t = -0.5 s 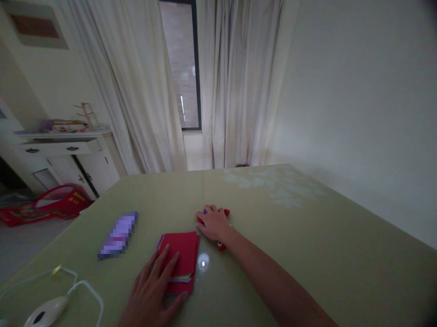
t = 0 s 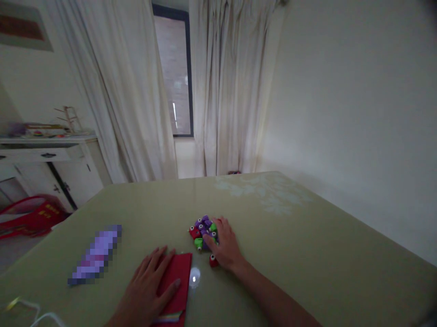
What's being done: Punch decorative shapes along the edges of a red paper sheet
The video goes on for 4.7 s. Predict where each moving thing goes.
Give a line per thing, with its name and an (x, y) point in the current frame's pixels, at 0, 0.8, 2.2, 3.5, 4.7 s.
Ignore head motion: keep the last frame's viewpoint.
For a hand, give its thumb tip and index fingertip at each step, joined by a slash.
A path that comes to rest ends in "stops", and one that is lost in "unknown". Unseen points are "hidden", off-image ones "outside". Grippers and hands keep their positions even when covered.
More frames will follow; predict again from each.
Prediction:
red paper sheet: (172, 282) hidden (212, 228) (209, 236) (206, 232)
stack of colored paper: (171, 291) hidden (212, 234) stops
bunch of colorful craft punches: (206, 235) (181, 230) (168, 224) stops
right hand: (205, 234)/(212, 217) (171, 226)/(177, 212) (210, 246)/(210, 233) (217, 254)/(217, 247) (225, 231)/(219, 228)

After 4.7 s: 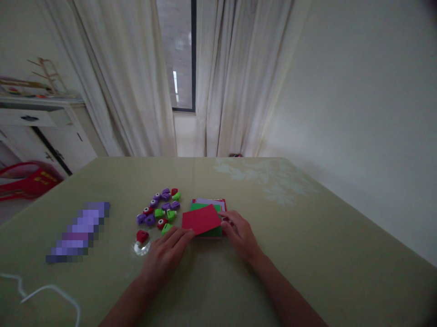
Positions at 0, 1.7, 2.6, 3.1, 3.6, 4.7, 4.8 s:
red paper sheet: (201, 220) (221, 300) (205, 255) (205, 256) (205, 261) (207, 279) (206, 278)
green craft punch: (166, 230) (179, 290) (170, 250) (170, 252) (171, 253) (180, 261) (179, 260)
left hand: (182, 240)/(194, 235) (178, 298)/(188, 287) (173, 257)/(170, 237) (171, 261)/(172, 245) (173, 262)/(173, 245) (177, 266)/(184, 259) (177, 266)/(185, 259)
right hand: (223, 222)/(216, 216) (236, 296)/(237, 286) (218, 248)/(212, 242) (218, 247)/(213, 241) (217, 251)/(212, 248) (212, 261)/(211, 257) (212, 262)/(210, 259)

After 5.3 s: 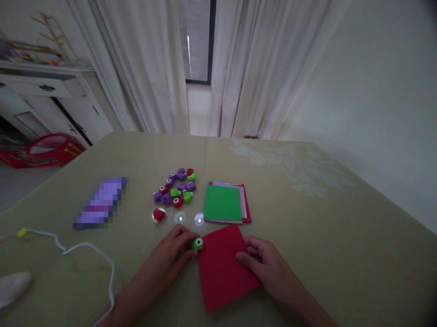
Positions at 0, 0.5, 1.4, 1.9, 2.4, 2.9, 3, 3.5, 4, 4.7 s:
left hand: (194, 248)/(201, 243) (194, 249)/(201, 243) (194, 249)/(201, 244) (194, 249)/(200, 243) (196, 240)/(199, 233) (199, 210)/(199, 219) (197, 216)/(196, 227) (195, 218)/(195, 228) (203, 198)/(208, 192) (210, 201)/(213, 195)

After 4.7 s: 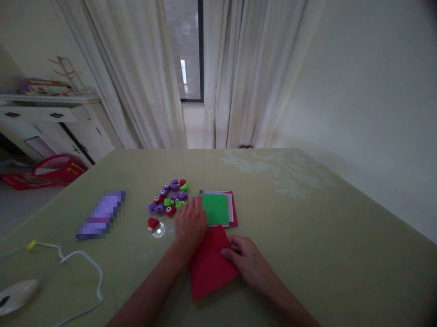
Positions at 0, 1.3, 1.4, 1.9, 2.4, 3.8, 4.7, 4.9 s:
red paper sheet: (212, 262) (214, 259) (216, 255) (219, 252) (218, 257) (225, 249) (218, 255) (218, 255)
green craft punch: hidden (183, 242) (181, 238) (182, 236) (181, 239) (175, 233) (185, 241) (186, 243)
left hand: (199, 208)/(203, 202) (185, 246)/(186, 241) (182, 243)/(184, 238) (182, 237)/(185, 229) (184, 248)/(185, 228) (169, 229)/(182, 224) (191, 241)/(191, 237) (191, 243)/(190, 239)
right hand: (220, 251)/(220, 252) (221, 246)/(222, 250) (223, 243)/(223, 246) (229, 237)/(226, 239) (229, 241)/(227, 244) (233, 235)/(231, 234) (225, 242)/(225, 247) (224, 242)/(223, 246)

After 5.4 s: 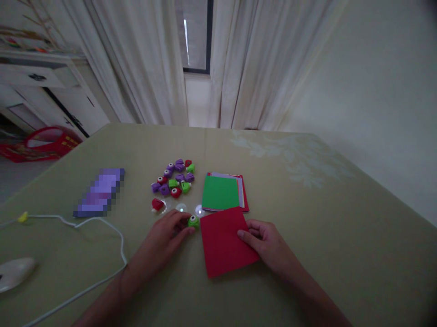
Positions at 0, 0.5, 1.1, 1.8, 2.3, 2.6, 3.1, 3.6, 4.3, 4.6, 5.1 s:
red paper sheet: (227, 240) (228, 237) (228, 239) (227, 245) (238, 253) (241, 261) (238, 266) (243, 291) (248, 307) (246, 305) (241, 273)
green craft punch: (193, 222) (193, 219) (194, 219) (200, 228) (206, 236) (208, 242) (208, 244) (213, 264) (221, 269) (222, 259) (220, 234)
left hand: (194, 226)/(194, 222) (192, 224)/(194, 220) (193, 224)/(195, 218) (198, 232)/(199, 226) (202, 240)/(207, 233) (203, 247)/(209, 239) (203, 250)/(211, 240) (207, 267)/(219, 258) (217, 278)/(224, 265) (217, 267)/(225, 257) (219, 240)/(222, 231)
right hand: (235, 230)/(233, 234) (238, 226)/(232, 228) (237, 229)/(232, 232) (232, 233)/(233, 240) (240, 231)/(243, 238) (243, 240)/(243, 243) (244, 241)/(245, 251) (247, 261)/(255, 265) (235, 282)/(229, 266) (234, 275)/(229, 253) (228, 242)/(228, 230)

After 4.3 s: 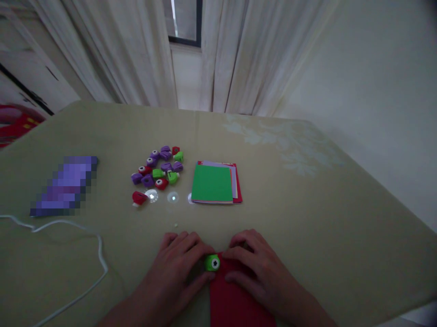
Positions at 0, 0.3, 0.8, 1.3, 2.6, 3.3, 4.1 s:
red paper sheet: (239, 300) (237, 298) (233, 267) (227, 260) (227, 247) stops
green craft punch: (212, 263) (213, 252) (211, 227) (209, 221) (203, 217) stops
left hand: (208, 271)/(216, 259) (208, 261)/(216, 251) (210, 233)/(213, 223) (207, 227)/(212, 218) (198, 224)/(200, 211) (198, 222)/(203, 214) (197, 220)/(204, 218)
right hand: (226, 275)/(221, 259) (226, 268)/(221, 246) (220, 235)/(220, 222) (220, 222)/(222, 221) (215, 197)/(215, 199) (198, 198)/(202, 194) (203, 221)/(217, 212)

